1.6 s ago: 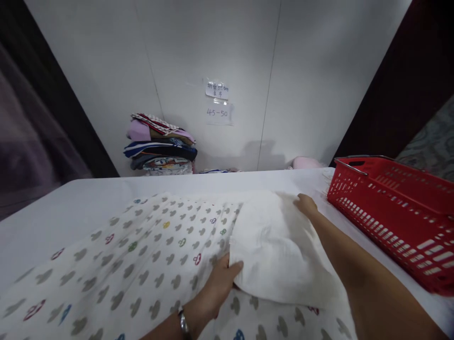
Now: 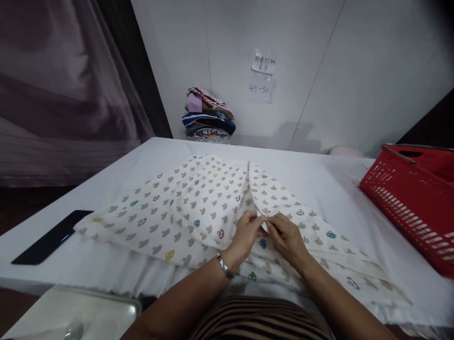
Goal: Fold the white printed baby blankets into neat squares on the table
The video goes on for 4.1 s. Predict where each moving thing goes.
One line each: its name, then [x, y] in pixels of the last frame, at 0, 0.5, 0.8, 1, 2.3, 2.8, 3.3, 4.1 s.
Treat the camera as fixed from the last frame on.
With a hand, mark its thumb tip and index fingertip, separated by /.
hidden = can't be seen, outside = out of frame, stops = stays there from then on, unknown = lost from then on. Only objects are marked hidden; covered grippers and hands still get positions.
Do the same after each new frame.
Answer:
white mushroom-print baby blanket: [220, 217] [217, 220] [216, 219] [217, 216] [243, 217] [246, 221] [249, 224] [245, 229]
left hand: [268, 215]/[262, 220] [277, 214]/[277, 220] [289, 205]/[291, 212] [299, 203]/[304, 208] [250, 172]/[254, 172] [254, 174]/[254, 172] [249, 182]/[247, 185] [265, 184]/[262, 189]
right hand: [270, 223]/[264, 223] [280, 223]/[275, 215] [290, 219]/[287, 205] [304, 211]/[301, 202] [382, 199]/[381, 193] [385, 193]/[384, 188] [379, 194]/[375, 193] [401, 182]/[402, 183]

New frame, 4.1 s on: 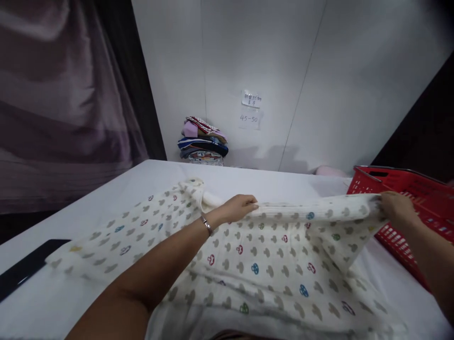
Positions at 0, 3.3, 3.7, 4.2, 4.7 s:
white mushroom-print baby blanket: [238, 253] [223, 261] [229, 255] [232, 261] [232, 260]
left hand: [256, 205]/[253, 210] [197, 212]/[190, 217] [191, 198]/[187, 205] [197, 203]/[200, 205] [218, 225]/[221, 222]

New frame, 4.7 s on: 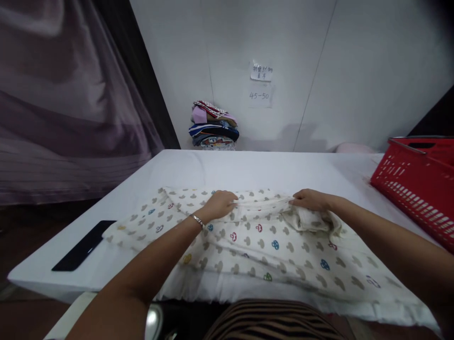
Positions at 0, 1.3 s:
left hand: [237, 206]/[239, 203] [232, 183]/[231, 184]
right hand: [289, 203]/[300, 209] [352, 185]/[349, 188]

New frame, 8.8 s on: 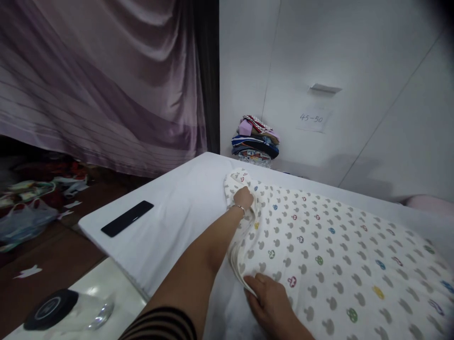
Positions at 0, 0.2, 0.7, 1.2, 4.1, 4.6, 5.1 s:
white mushroom-print baby blanket: [333, 250] [337, 251] [335, 253] [332, 249] [273, 225] [249, 221] [232, 211]
left hand: [248, 196]/[248, 194] [252, 197]/[251, 193] [231, 183]/[232, 182] [250, 195]/[250, 194] [184, 212]/[186, 209] [184, 206]/[186, 210] [183, 205]/[184, 210]

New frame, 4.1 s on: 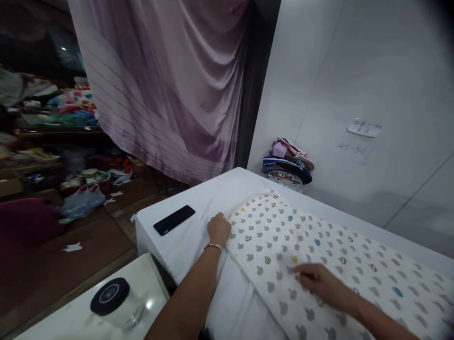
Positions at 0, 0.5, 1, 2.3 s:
white mushroom-print baby blanket: [319, 260] [288, 247] [271, 232] [277, 239]
left hand: [223, 222]/[223, 220] [224, 216]/[223, 221] [222, 215]/[222, 220] [248, 236]/[245, 239]

